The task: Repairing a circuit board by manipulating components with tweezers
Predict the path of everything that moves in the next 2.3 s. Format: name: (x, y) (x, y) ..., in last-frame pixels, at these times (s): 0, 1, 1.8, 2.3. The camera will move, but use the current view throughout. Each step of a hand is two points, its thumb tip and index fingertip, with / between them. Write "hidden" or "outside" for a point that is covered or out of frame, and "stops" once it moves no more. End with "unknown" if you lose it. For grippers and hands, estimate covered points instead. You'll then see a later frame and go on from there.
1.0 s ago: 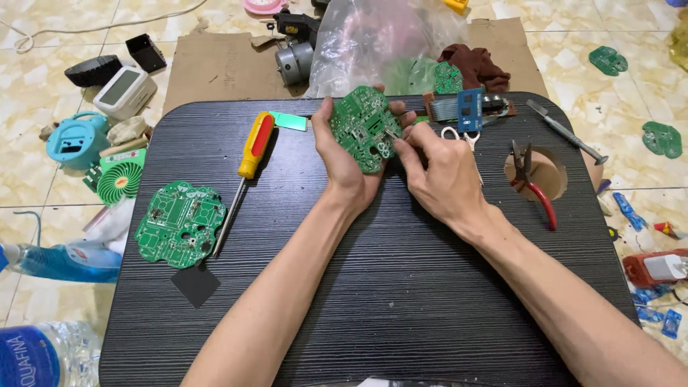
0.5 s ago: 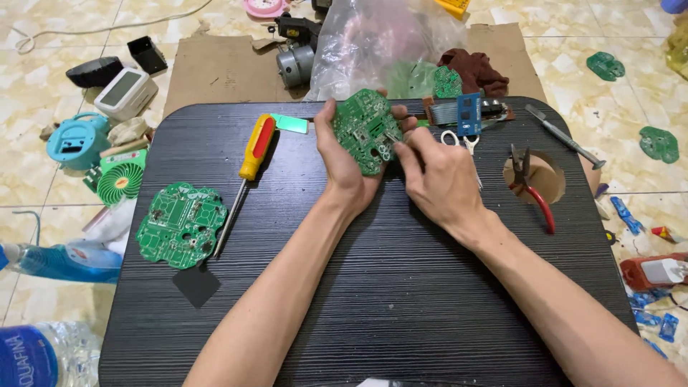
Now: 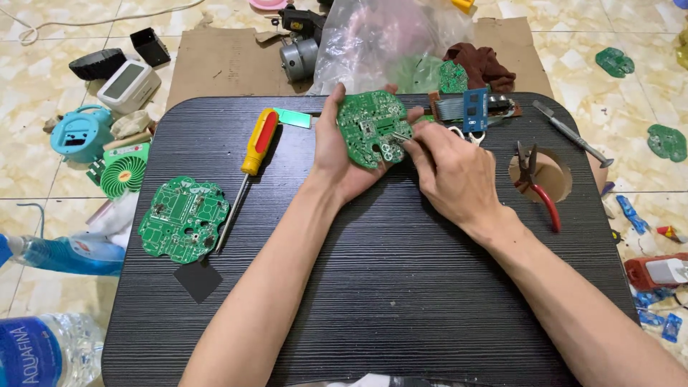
green circuit board: (373, 127) (383, 117) (372, 129) (371, 127)
metal tweezers: (404, 139) (407, 136) (387, 151) (389, 149)
left hand: (338, 86)/(391, 85) (349, 85)/(397, 78) (348, 95)/(381, 81) (346, 100)/(378, 79)
right hand: (403, 141)/(411, 143) (413, 141)/(415, 137) (393, 155)/(403, 158) (395, 151)/(401, 155)

